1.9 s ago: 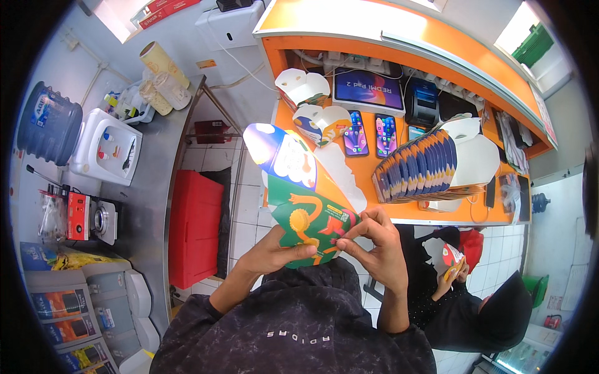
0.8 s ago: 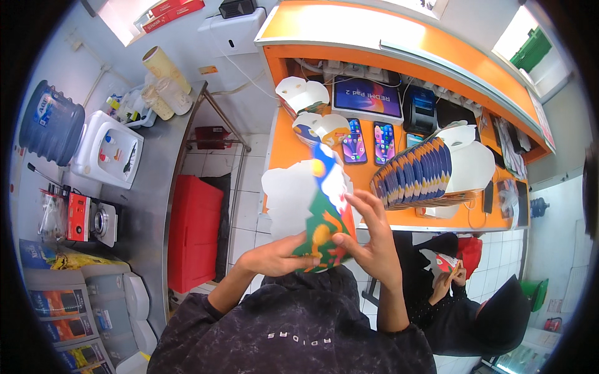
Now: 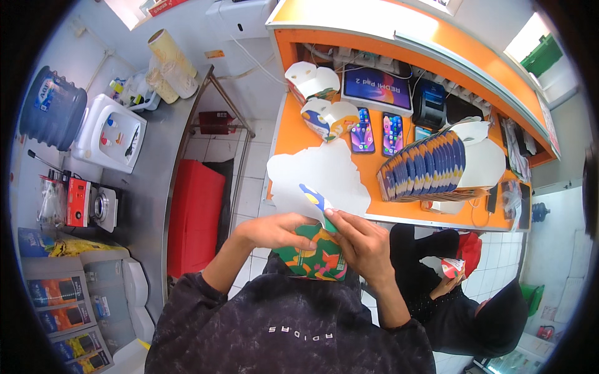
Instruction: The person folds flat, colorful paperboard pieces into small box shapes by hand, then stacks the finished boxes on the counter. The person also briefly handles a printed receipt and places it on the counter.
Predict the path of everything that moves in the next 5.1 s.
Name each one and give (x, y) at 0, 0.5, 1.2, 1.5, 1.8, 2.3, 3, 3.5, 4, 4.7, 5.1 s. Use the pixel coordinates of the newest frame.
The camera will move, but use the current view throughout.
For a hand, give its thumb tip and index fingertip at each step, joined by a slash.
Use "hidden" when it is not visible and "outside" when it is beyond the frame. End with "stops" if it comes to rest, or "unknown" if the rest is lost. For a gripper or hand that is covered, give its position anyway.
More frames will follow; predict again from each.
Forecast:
colorful paperboard box: (316, 238) (317, 272) (326, 275) (326, 273) (326, 271) (327, 267) (326, 266) (327, 253) (330, 236) (331, 253) (330, 254)
left hand: (315, 249)/(327, 239) (322, 282)/(328, 274) (317, 295)/(331, 288) (319, 296)/(334, 287) (323, 296)/(334, 290) (325, 293)/(331, 293) (323, 294)/(339, 277) (319, 286)/(339, 260) (301, 277)/(335, 251) (308, 283)/(341, 253) (309, 281)/(339, 250)
right hand: (334, 233)/(327, 212) (340, 280)/(335, 264) (351, 288)/(348, 277) (354, 284)/(350, 275) (356, 280)/(353, 275) (356, 274)/(353, 266) (354, 277)/(354, 262) (341, 270)/(356, 238) (367, 242)/(361, 216) (358, 242)/(358, 221) (349, 246)/(356, 222)

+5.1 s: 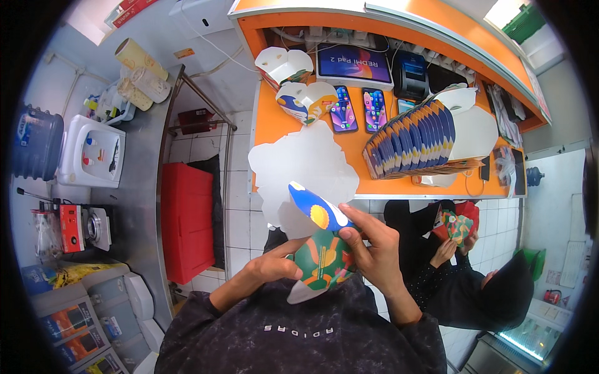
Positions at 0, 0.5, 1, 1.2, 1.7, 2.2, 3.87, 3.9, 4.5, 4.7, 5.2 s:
colorful paperboard box: (321, 243) (324, 238) (318, 214) (317, 208) (296, 218) (307, 202) (331, 204) (331, 204) (325, 190) (334, 198) (321, 203)
left hand: (302, 275)/(331, 237) (297, 268)/(335, 230) (232, 217)/(247, 206) (232, 261)/(233, 264) (249, 280)/(250, 283) (249, 282)/(247, 279) (342, 244)/(346, 207) (342, 243)/(346, 206) (332, 232)/(332, 216) (329, 235)/(327, 220) (328, 243)/(316, 210)
right hand: (339, 233)/(343, 206) (349, 227)/(343, 202) (362, 202)/(349, 190) (374, 195)/(354, 184) (345, 194)/(327, 188) (362, 185)/(342, 177) (347, 240)/(339, 228) (346, 238)/(339, 227) (346, 222)/(353, 211) (346, 227)/(347, 216) (340, 243)/(341, 233)

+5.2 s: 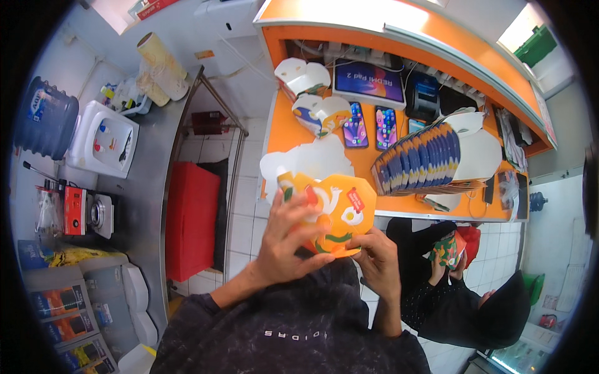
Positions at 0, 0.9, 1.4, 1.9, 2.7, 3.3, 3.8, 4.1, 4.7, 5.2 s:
colorful paperboard box: (329, 213) (309, 260) (316, 263) (321, 220) (324, 217) (320, 219) (319, 219) (322, 222) (308, 206) (325, 175)
left hand: (332, 252)/(324, 220) (314, 266)/(325, 253) (317, 277)/(330, 258) (316, 208)/(327, 202) (327, 226)/(325, 207) (322, 233)/(321, 208) (320, 230)/(317, 202) (320, 233)/(325, 211) (319, 235)/(336, 226) (317, 215)/(321, 202)
right hand: (344, 253)/(346, 244) (337, 268)/(347, 260) (341, 275)/(356, 246) (330, 258)/(343, 229) (328, 249)/(336, 242) (331, 240)/(343, 237) (331, 239)/(346, 235) (332, 235)/(350, 228) (347, 225)/(368, 195) (366, 178)/(367, 166)

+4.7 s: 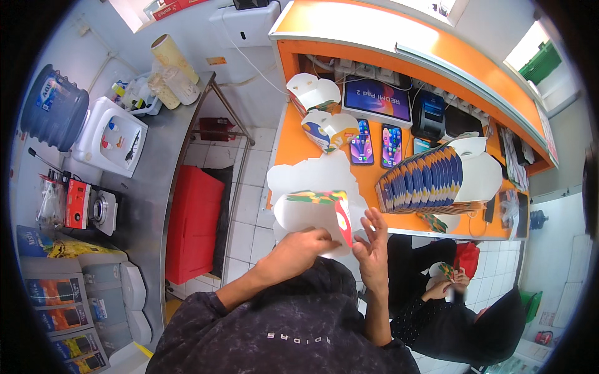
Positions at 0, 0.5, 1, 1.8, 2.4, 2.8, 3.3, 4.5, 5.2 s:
colorful paperboard box: (314, 221) (332, 191) (309, 156) (308, 221) (506, 189) (496, 170) (481, 190) (483, 177) (478, 186)
left hand: (322, 249)/(339, 241) (322, 229)/(327, 218) (270, 156)/(280, 146) (256, 214)/(297, 178) (414, 196)/(438, 168) (458, 157)/(457, 157) (458, 158)/(469, 155) (449, 154)/(465, 150) (448, 153)/(469, 148)
right hand: (351, 241)/(372, 212) (370, 196)/(372, 184) (342, 172)/(341, 166) (295, 233)/(321, 217) (481, 189)/(502, 189) (485, 185)/(489, 180) (464, 207)/(469, 193) (463, 197)/(479, 159) (457, 214)/(457, 208)

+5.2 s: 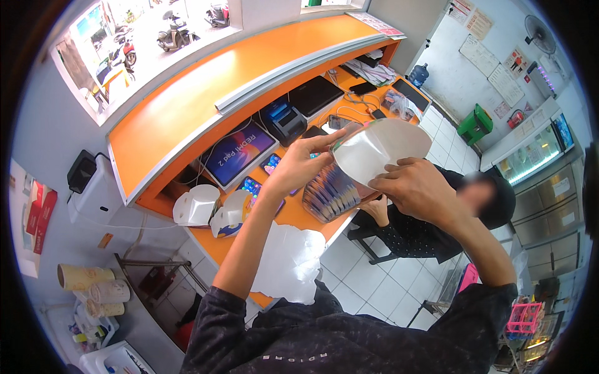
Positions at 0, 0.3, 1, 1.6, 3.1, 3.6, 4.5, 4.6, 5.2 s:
colorful paperboard box: (230, 215) (230, 215) (230, 215) (230, 215) (230, 215) (230, 215) (231, 217) (234, 216) (337, 203)
left hand: (333, 157)/(342, 134) (342, 165)/(354, 137) (357, 145)/(346, 127) (344, 148)/(342, 130) (337, 152)/(333, 135) (343, 142)/(338, 138) (241, 233)/(223, 224) (233, 237)/(221, 229) (304, 247)/(304, 247)
right hand: (383, 193)/(378, 189) (392, 210)/(386, 210) (369, 188)/(355, 180) (363, 201)/(348, 180) (409, 181)/(386, 158) (396, 174)/(396, 142) (404, 226)/(416, 212) (368, 240)/(382, 225) (349, 239)/(345, 221)

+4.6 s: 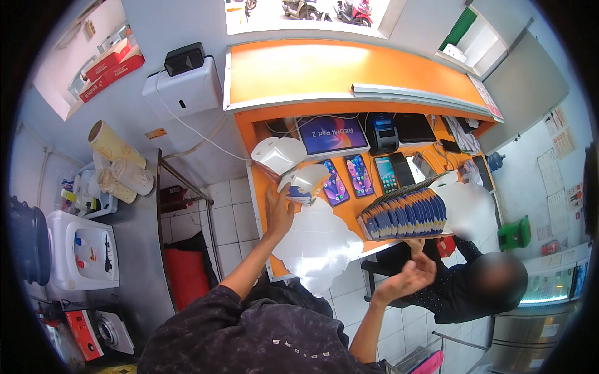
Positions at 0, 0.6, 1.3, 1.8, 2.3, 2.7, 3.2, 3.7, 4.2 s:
colorful paperboard box: (304, 183) (433, 213) (456, 199) (454, 200) (458, 195) (457, 194) (449, 193) (458, 188) (451, 182)
stack of nested paperboard boxes: (406, 214) (406, 214) (406, 214) (406, 214) (406, 214) (406, 214) (406, 214) (417, 212) (418, 197)
left hand: (291, 200)/(286, 187) (392, 230)/(400, 227) (435, 179)/(434, 166) (431, 182)/(436, 173) (450, 181)/(448, 167) (435, 176)/(443, 164) (433, 176)/(438, 161) (444, 179)/(435, 161) (402, 218)/(400, 171)
right hand: (413, 262)/(428, 258) (422, 243)/(426, 229) (453, 218)/(456, 190) (450, 217)/(452, 210) (439, 210)/(444, 200) (434, 217)/(440, 201) (430, 218)/(432, 202) (441, 196)/(441, 188) (452, 192)/(452, 181)

